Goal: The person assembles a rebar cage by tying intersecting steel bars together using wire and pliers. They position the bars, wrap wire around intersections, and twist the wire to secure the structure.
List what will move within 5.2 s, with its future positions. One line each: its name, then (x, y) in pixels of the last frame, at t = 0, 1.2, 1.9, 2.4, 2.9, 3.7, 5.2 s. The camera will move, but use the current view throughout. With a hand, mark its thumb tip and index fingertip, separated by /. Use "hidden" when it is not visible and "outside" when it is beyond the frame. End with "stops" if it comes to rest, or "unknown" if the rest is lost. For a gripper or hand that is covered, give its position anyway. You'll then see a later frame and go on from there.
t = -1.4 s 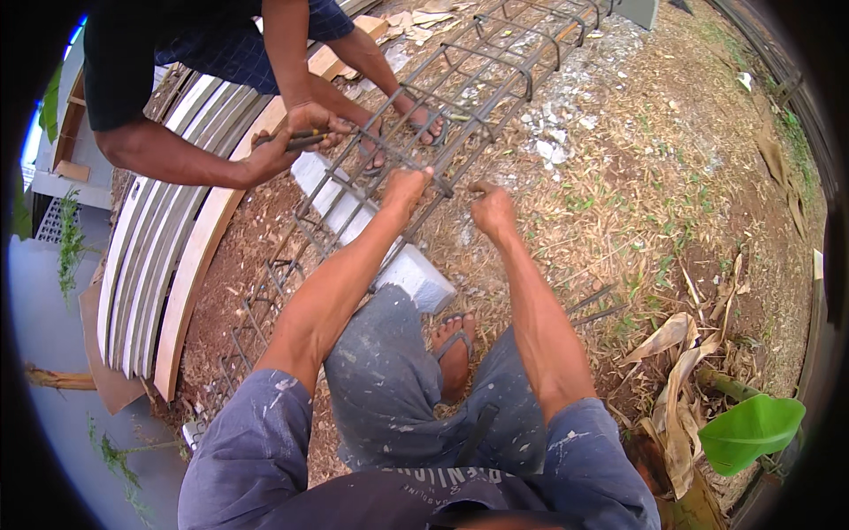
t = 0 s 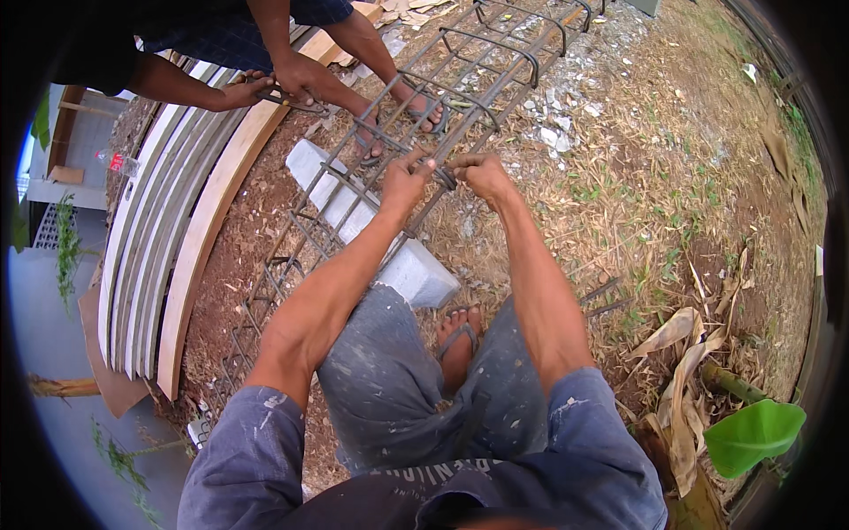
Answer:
rusty steel pliers: (601, 299) (601, 299) (601, 299) (601, 299) (601, 299) hidden (637, 280)
left hand: (434, 161)/(432, 153) (426, 170)/(430, 168) (428, 181)/(427, 177) (433, 183)/(423, 187) (441, 169)/(445, 184) (450, 166)/(448, 178) (456, 165)/(464, 180)
right hand: (453, 171)/(446, 162) (438, 182)/(452, 177) (438, 184)/(452, 186) (436, 189)/(451, 188) (441, 172)/(453, 178) (488, 148)/(489, 152) (633, 295)/(635, 280)

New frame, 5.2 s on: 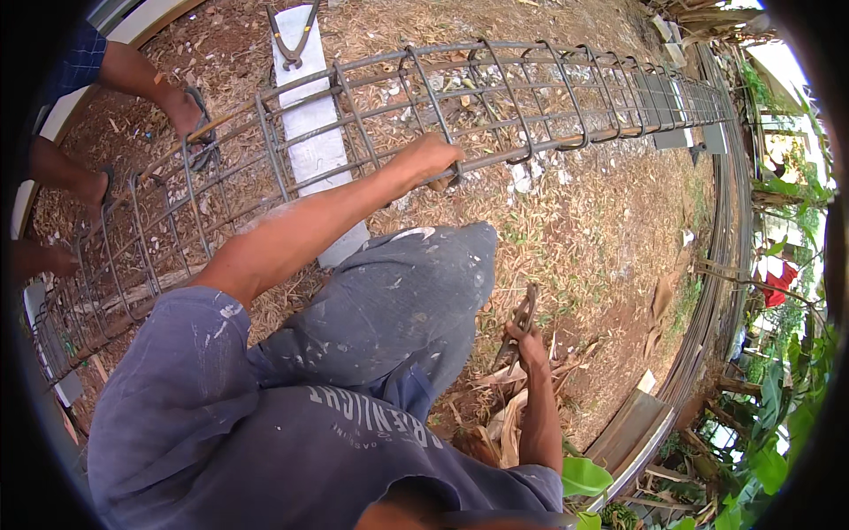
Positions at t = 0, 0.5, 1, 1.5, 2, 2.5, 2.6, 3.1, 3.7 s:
rusty steel pliers: (519, 325) (503, 190) (511, 192) (460, 188) (458, 187) (449, 188) (450, 190) (521, 248) (518, 213)
left hand: (463, 160)/(455, 174) (463, 155)/(446, 174) (462, 158)/(451, 171) (457, 152)/(446, 171) (445, 181)/(442, 165) (451, 157)/(437, 160) (441, 159)/(439, 146) (502, 231)/(502, 228) (526, 232)/(552, 220)
right hand: (508, 332)/(512, 320) (538, 223)/(514, 181) (541, 205)/(542, 194) (450, 229)/(446, 229) (455, 234)/(461, 227) (436, 235)/(439, 222) (441, 241)/(438, 237) (522, 257)/(531, 246) (536, 240)/(526, 245)

